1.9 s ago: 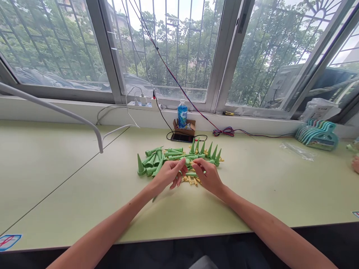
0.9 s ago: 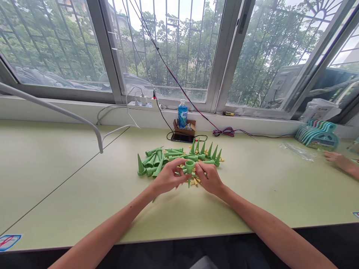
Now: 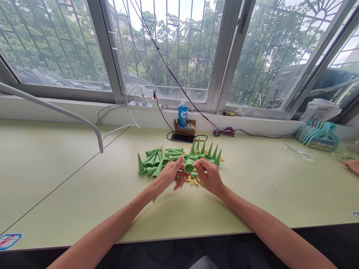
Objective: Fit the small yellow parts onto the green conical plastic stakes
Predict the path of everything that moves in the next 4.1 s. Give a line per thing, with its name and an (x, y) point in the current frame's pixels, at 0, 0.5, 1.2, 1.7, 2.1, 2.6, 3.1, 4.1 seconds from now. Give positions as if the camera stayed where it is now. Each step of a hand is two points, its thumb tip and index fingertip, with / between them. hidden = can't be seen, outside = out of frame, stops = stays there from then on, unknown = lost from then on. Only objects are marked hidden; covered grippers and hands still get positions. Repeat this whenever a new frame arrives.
green conical plastic stake: (188, 167) (187, 161) (192, 161) (188, 166) (189, 176) (189, 167) (193, 160) (187, 161)
left hand: (184, 156)/(186, 178) (191, 167)/(186, 176) (187, 162)/(185, 169) (189, 160)/(187, 177) (191, 167)/(185, 174) (192, 171)/(190, 166) (188, 162)/(187, 178) (191, 169)/(185, 176)

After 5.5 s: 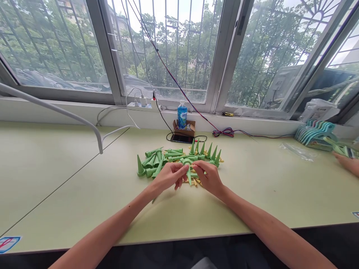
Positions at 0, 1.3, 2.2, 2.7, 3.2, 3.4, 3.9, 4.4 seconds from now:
green conical plastic stake: (188, 172) (192, 161) (189, 166) (185, 166) (191, 163) (190, 163) (189, 163) (186, 166)
left hand: (190, 166)/(185, 177) (192, 171)/(187, 179) (187, 161)/(190, 180) (185, 161)/(184, 176) (191, 173)/(192, 164) (190, 171)/(192, 162) (186, 161)/(185, 180) (185, 161)/(185, 179)
right hand: (195, 166)/(192, 170) (199, 162)/(199, 172) (197, 167)/(194, 172) (195, 168)/(190, 170) (197, 164)/(200, 174) (196, 163)/(196, 171) (196, 163)/(194, 168) (193, 167)/(192, 170)

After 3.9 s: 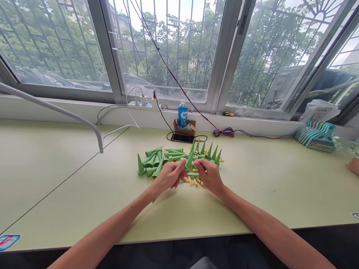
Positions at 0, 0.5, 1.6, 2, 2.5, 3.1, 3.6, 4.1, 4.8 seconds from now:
green conical plastic stake: (189, 163) (187, 165) (190, 163) (185, 167) (189, 164) (189, 163) (189, 162) (191, 162) (189, 174)
left hand: (186, 160)/(185, 180) (186, 160)/(185, 178) (192, 169)/(187, 176) (186, 158)/(186, 173) (192, 172)/(190, 171) (190, 170)/(190, 165) (189, 169)/(190, 165) (187, 162)/(184, 165) (192, 172)/(187, 171)
right hand: (196, 162)/(194, 168) (193, 167)/(192, 170) (197, 164)/(195, 170) (193, 168)/(188, 170) (195, 164)/(199, 175) (194, 164)/(196, 172) (195, 163)/(199, 174) (199, 160)/(200, 169) (197, 164)/(200, 174)

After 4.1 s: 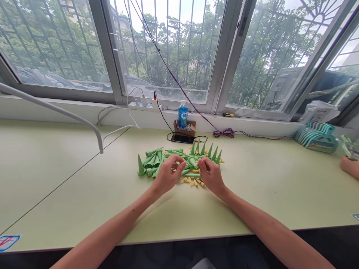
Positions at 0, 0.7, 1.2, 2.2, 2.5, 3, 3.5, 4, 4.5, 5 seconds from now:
green conical plastic stake: (191, 162) (189, 174) (191, 165) (188, 166) (188, 167) (190, 167) (191, 168) (192, 164) (190, 173) (191, 174)
left hand: (188, 163)/(184, 166) (192, 173)/(187, 171) (191, 167)/(187, 166) (185, 159)/(194, 181) (186, 160)/(195, 178) (193, 170)/(190, 177) (194, 178)/(194, 172) (189, 165)/(189, 167) (190, 163)/(187, 177) (190, 163)/(187, 180)
right hand: (199, 161)/(200, 170) (198, 165)/(201, 175) (200, 162)/(201, 172) (197, 166)/(194, 172) (198, 167)/(195, 171) (198, 165)/(201, 176) (197, 165)/(204, 177) (199, 162)/(200, 172) (196, 166)/(195, 172) (194, 168)/(195, 175)

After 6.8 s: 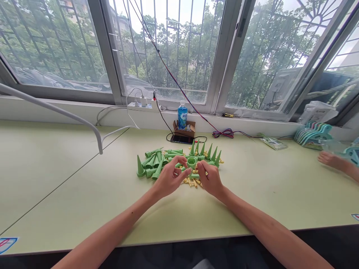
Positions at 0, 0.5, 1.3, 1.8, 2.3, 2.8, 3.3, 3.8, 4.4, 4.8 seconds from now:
green conical plastic stake: (192, 163) (186, 170) (188, 167) (191, 162) (188, 167) (189, 178) (190, 168) (190, 164) (186, 167) (188, 165)
left hand: (192, 169)/(187, 165) (183, 158)/(191, 183) (193, 176)/(185, 179) (190, 168)/(186, 166) (186, 161)/(190, 183) (192, 172)/(184, 177) (191, 174)/(192, 168) (186, 161)/(185, 175) (190, 168)/(187, 176) (192, 173)/(187, 175)
right hand: (199, 164)/(199, 173) (195, 170)/(193, 176) (195, 169)/(201, 178) (198, 163)/(199, 172) (195, 167)/(194, 173) (196, 167)/(197, 176) (196, 166)/(198, 178) (198, 164)/(196, 171) (193, 169)/(193, 175) (194, 167)/(198, 178)

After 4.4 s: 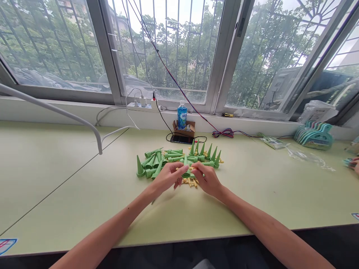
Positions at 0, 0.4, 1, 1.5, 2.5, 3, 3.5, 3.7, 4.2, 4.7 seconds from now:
green conical plastic stake: (186, 167) (188, 165) (188, 166) (189, 173) (191, 162) (185, 169) (189, 166) (189, 164) (188, 165) (190, 177)
left hand: (190, 168)/(186, 176) (192, 173)/(187, 175) (190, 170)/(190, 165) (189, 167)/(185, 178) (189, 165)/(185, 168) (188, 161)/(185, 176) (192, 173)/(191, 173) (191, 171)/(192, 167) (186, 160)/(186, 179) (192, 171)/(186, 176)

